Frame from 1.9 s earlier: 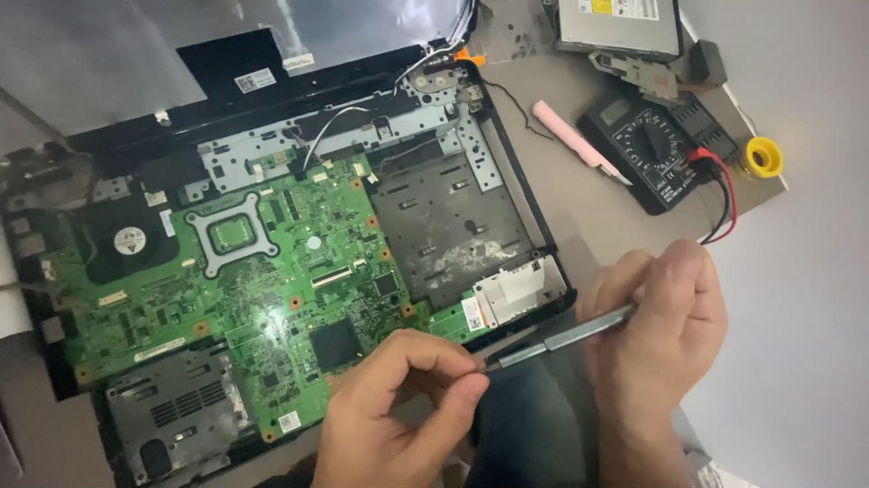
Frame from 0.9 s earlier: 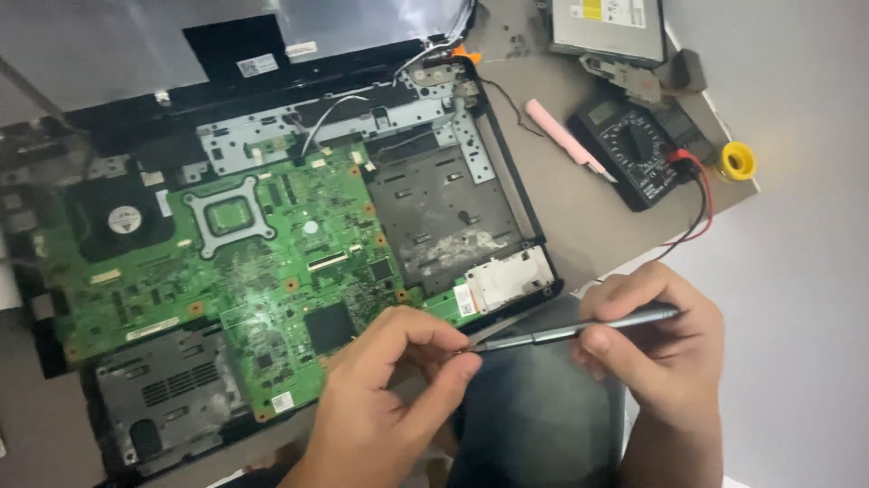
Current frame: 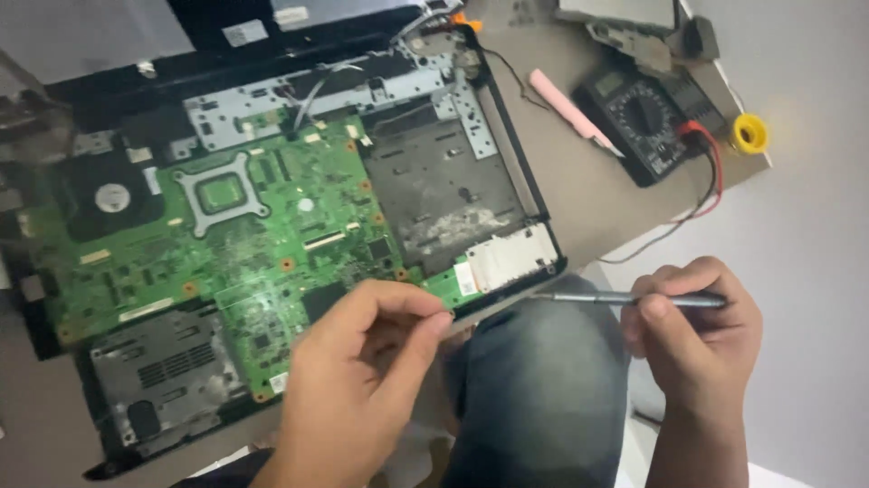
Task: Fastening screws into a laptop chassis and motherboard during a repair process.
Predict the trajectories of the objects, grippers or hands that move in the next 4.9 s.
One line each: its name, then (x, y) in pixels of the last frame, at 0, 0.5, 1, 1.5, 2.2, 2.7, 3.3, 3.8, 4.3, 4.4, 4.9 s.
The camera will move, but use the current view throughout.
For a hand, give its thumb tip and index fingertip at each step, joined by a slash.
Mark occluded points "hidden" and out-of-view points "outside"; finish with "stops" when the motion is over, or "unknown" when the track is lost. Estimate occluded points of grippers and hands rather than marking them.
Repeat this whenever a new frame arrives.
silver precision screwdriver: (627, 298) (635, 325) (627, 329) (645, 336) (626, 336) (626, 334) (617, 331) (696, 299) (653, 254) (645, 251) (630, 263)
left hand: (439, 320)/(440, 315) outside (302, 450)/(257, 420) (275, 423)/(248, 438) (258, 458)/(264, 457) (281, 450)/(288, 447) (333, 415)/(340, 409) (440, 433)/(451, 416) (512, 288)/(525, 275) (503, 290)/(514, 274) (498, 296)/(505, 275)
right hand: (649, 298)/(665, 302) (653, 320)/(664, 337) (652, 323)/(663, 343) (665, 330)/(673, 355) (648, 332)/(658, 339) (646, 325)/(657, 336) (642, 326)/(652, 336) (734, 300)/(726, 302) (703, 265)/(674, 257) (697, 260)/(670, 255) (667, 262)/(653, 263)

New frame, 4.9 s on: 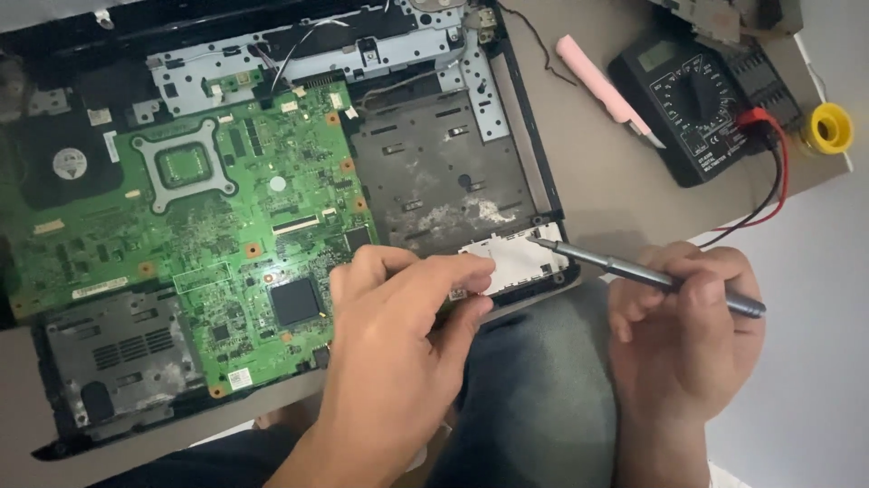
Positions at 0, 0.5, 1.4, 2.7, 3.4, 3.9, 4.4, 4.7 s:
silver precision screwdriver: (649, 275) (641, 277) (613, 284) (626, 290) (554, 292) (598, 276) (613, 271) (610, 273)
left hand: (479, 300)/(488, 277) (477, 296)/(483, 276) (456, 292)/(493, 276) (453, 296)/(494, 283) (436, 306)/(473, 289) (441, 302)/(470, 286) (444, 297)/(483, 285) (444, 293)/(485, 285)
right hand: (699, 280)/(679, 279) (702, 274)/(670, 284) (661, 255)/(635, 275) (592, 275)/(614, 280) (541, 320)/(559, 289) (607, 301)/(609, 266) (621, 283)/(631, 268) (613, 291)/(619, 267)

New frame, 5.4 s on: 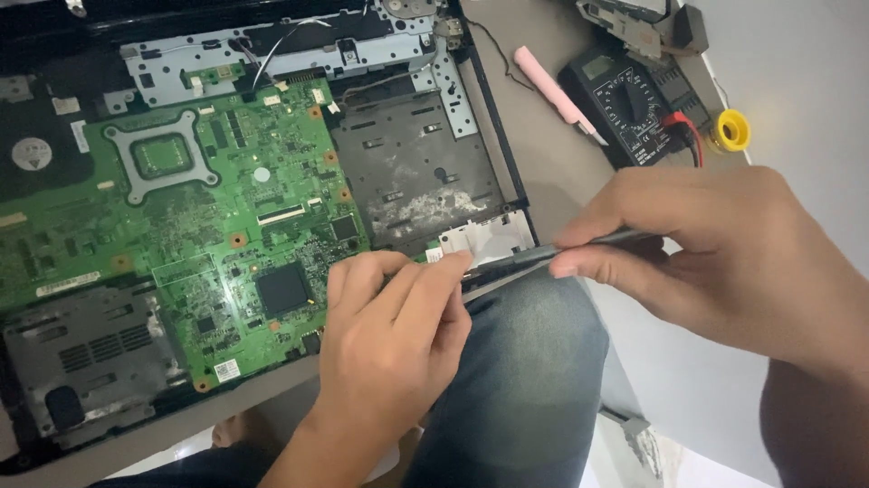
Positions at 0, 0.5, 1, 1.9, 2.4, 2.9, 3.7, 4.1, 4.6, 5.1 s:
silver precision screwdriver: (563, 248) (553, 244) (545, 251) (517, 250) (509, 258) (491, 287) (478, 298) (487, 291) (498, 283) hidden
left hand: (440, 277)/(463, 265) (436, 276)/(458, 272) (437, 281)/(457, 266) (435, 285)/(453, 271) (432, 288)/(449, 274) (432, 291)/(452, 276) (430, 293)/(442, 288) (434, 310)/(446, 266) (364, 313)/(385, 270) (352, 308)/(375, 265)
right hand: (563, 280)/(570, 255) (547, 276)/(549, 255) (544, 277)/(550, 260) (533, 278)/(504, 253) (513, 284)/(512, 269) (503, 294)/(490, 281) (510, 321)/(470, 279) (501, 295)/(525, 317) (507, 323)/(502, 270) (500, 302)/(590, 307)

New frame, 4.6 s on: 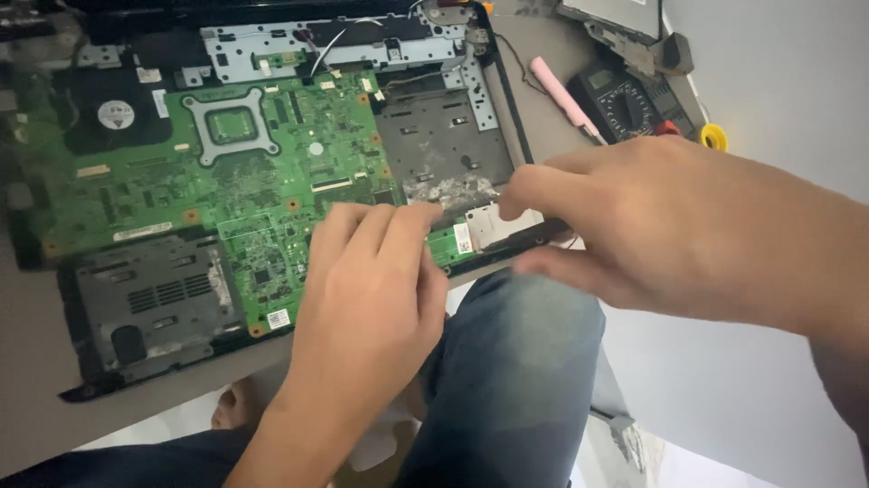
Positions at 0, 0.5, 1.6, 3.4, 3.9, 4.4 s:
silver precision screwdriver: (530, 236) hidden (595, 270) hidden hidden hidden
dark screwdriver bit case: (668, 104) (668, 104) (668, 104) (668, 104) (668, 104) (683, 96)
left hand: (417, 256)/(438, 218) (404, 254)/(428, 216) (515, 291)/(497, 247) unknown
right hand: (537, 269)/(533, 226) (530, 253)/(606, 256) (619, 261)/(615, 283) (577, 130)/(563, 158) (784, 98)/(757, 75) (681, 118)/(689, 79)

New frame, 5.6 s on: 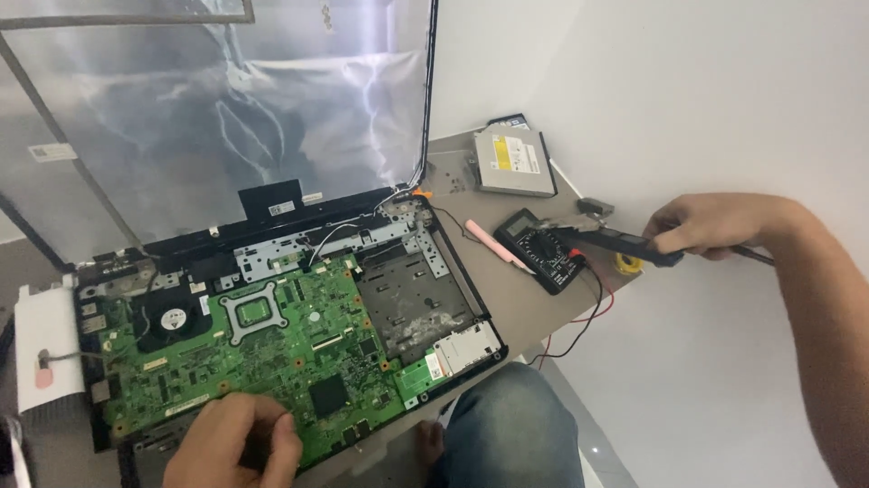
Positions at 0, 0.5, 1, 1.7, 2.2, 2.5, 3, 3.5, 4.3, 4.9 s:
silver precision screwdriver: (750, 253) (720, 325) hidden hidden hidden hidden hidden hidden hidden hidden
dark screwdriver bit case: (618, 244) (580, 284) (354, 364) (324, 406) (347, 410) (353, 421) (347, 419) (349, 411) (339, 412) (333, 416)
small screwdriver bit: hidden hidden hidden (198, 350) (224, 343) (235, 350) (239, 376) (251, 377) (276, 390) (294, 400)
left hand: (298, 429)/(298, 424) (301, 425)/(301, 417) (225, 359)/(258, 372) (182, 366)/(204, 351) (208, 359)/(234, 352) (216, 360)/(241, 352) (228, 384)/(243, 378) (233, 387)/(252, 363) (283, 405)/(286, 394) (274, 409)/(290, 395)
right hand: (658, 255)/(656, 260) (619, 306)/(600, 303) (395, 430)/(388, 363) (304, 404)/(301, 411) (311, 404)/(295, 403) (323, 416)/(302, 409) (307, 405)/(288, 411) (325, 406)/(296, 402) (315, 415)/(294, 406) (297, 410)/(293, 414)

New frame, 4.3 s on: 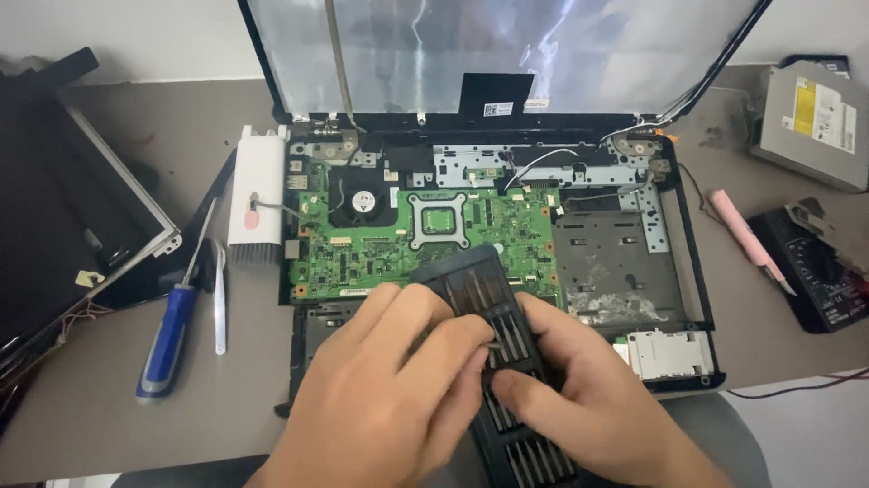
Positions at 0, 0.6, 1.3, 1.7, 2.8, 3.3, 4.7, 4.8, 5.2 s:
silver precision screwdriver: hidden hidden hidden hidden (746, 351) (770, 350) (748, 395) (733, 410) (721, 426)
dark screwdriver bit case: (501, 366) (497, 371) (507, 370) (552, 348) (742, 214) (751, 220) (653, 272) (629, 293) (591, 322)
small screwdriver bit: (478, 331) (492, 349) (502, 354) (431, 296) hidden hidden hidden hidden (660, 284)
left hand: (477, 350)/(481, 337) (470, 352)/(484, 340) (487, 359)/(494, 355) (426, 312)/(436, 300) (686, 370)/(653, 385) (668, 355)/(657, 365) (648, 335)/(672, 327) (627, 286)/(637, 276) (644, 354)/(621, 290)
right hand: (494, 369)/(470, 346) (484, 359)/(470, 356) (482, 359)/(470, 348) (533, 335)/(511, 304) (781, 177)/(738, 209) (797, 176)/(751, 202) (664, 239)/(618, 230) (630, 264)/(588, 251) (595, 305)/(543, 276)

